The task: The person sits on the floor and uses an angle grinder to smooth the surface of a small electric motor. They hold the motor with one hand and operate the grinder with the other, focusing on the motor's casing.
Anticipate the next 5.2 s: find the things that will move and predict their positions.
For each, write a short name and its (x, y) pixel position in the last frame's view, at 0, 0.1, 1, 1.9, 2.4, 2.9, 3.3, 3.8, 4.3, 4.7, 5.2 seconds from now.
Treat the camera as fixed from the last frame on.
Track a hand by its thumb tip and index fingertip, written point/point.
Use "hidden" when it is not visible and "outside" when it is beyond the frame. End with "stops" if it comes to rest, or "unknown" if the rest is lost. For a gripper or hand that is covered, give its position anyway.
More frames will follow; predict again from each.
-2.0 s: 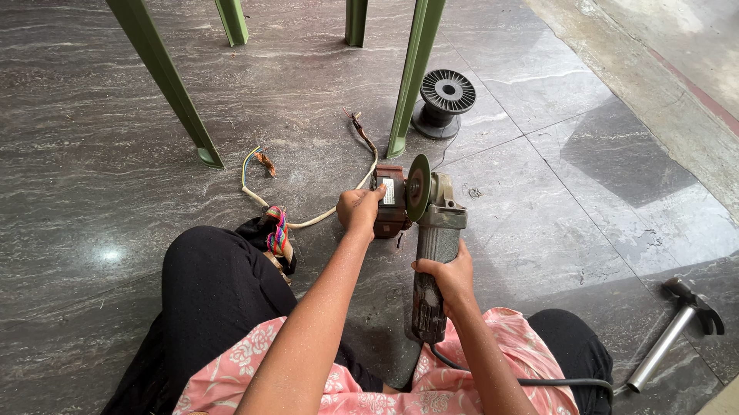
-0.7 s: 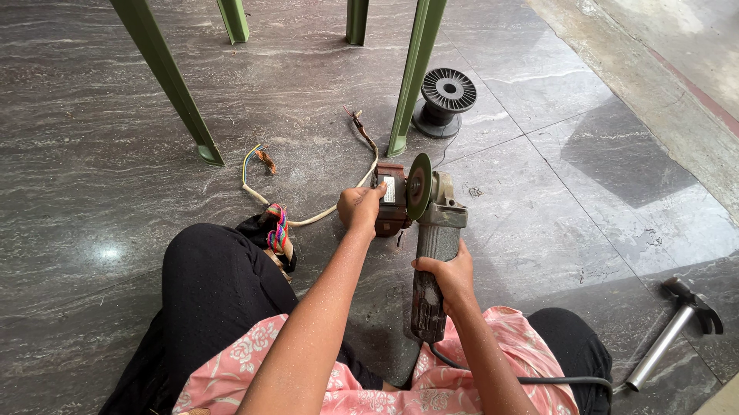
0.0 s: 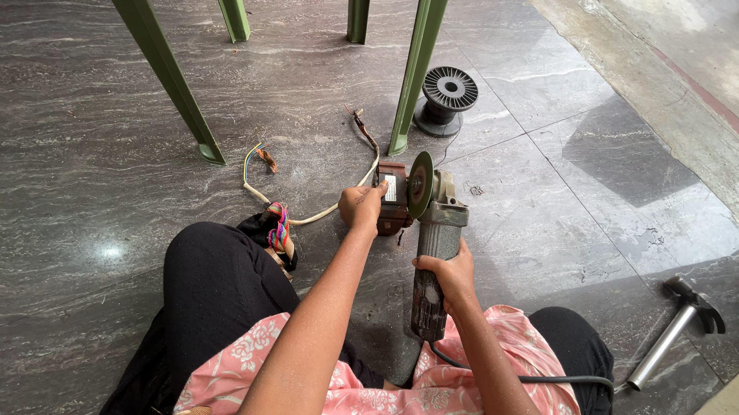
angle grinder with green disc: (438, 241) (438, 241) (437, 240) (434, 240) (432, 240) (447, 243) (461, 234) (467, 217) (471, 223) (491, 218) (490, 215)
small brown electric motor: (391, 198) (391, 198) (392, 197) (389, 198) (386, 198) (390, 199) (387, 194) (387, 186) (368, 191) (384, 187) (387, 184)
left hand: (386, 186)/(382, 203) (385, 186)/(382, 204) (385, 185)/(381, 204) (383, 183)/(379, 200) (382, 183)/(377, 198) (383, 184)/(377, 202) (381, 177)/(377, 188) (380, 173)/(374, 183) (364, 178)/(364, 182) (378, 175)/(373, 183) (384, 171)/(376, 178)
right hand: (418, 262)/(436, 239) (418, 262)/(436, 239) (416, 262)/(435, 240) (414, 261)/(432, 239) (412, 261)/(433, 239) (425, 264)/(446, 241) (439, 249)/(461, 231) (445, 232)/(466, 216) (447, 235)/(474, 222) (468, 230)/(486, 220) (469, 226)/(487, 214)

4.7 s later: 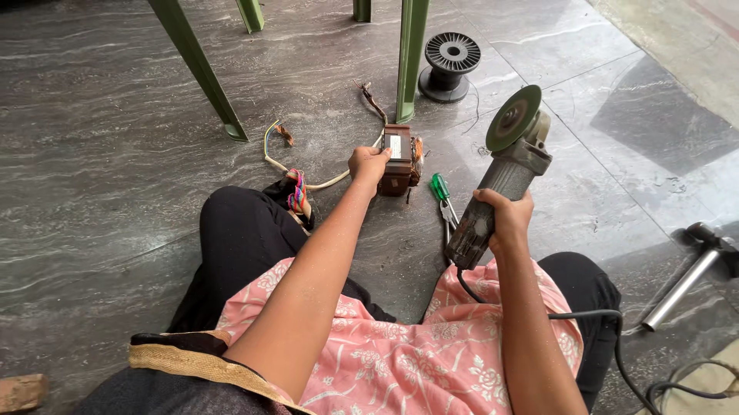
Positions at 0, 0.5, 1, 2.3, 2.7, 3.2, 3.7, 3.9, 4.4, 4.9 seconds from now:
angle grinder with green disc: (502, 180) (501, 177) (470, 182) (451, 179) (451, 181) (451, 184) stops
right hand: (479, 192)/(498, 182) (481, 188)/(500, 176) (450, 198)/(470, 180) (434, 201)/(453, 176) (434, 201)/(453, 178) (435, 204)/(453, 181) stops

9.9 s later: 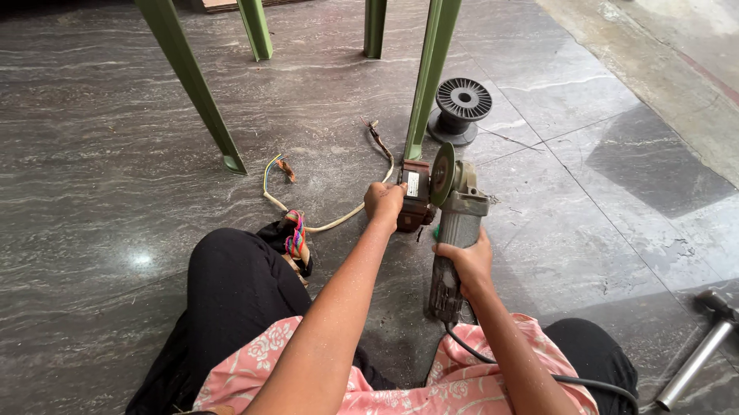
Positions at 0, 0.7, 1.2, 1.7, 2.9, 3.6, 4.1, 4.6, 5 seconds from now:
right hand: (436, 247)/(457, 227) (445, 250)/(464, 227) (444, 253)/(462, 230) (443, 254)/(461, 232) (443, 261)/(460, 239) stops

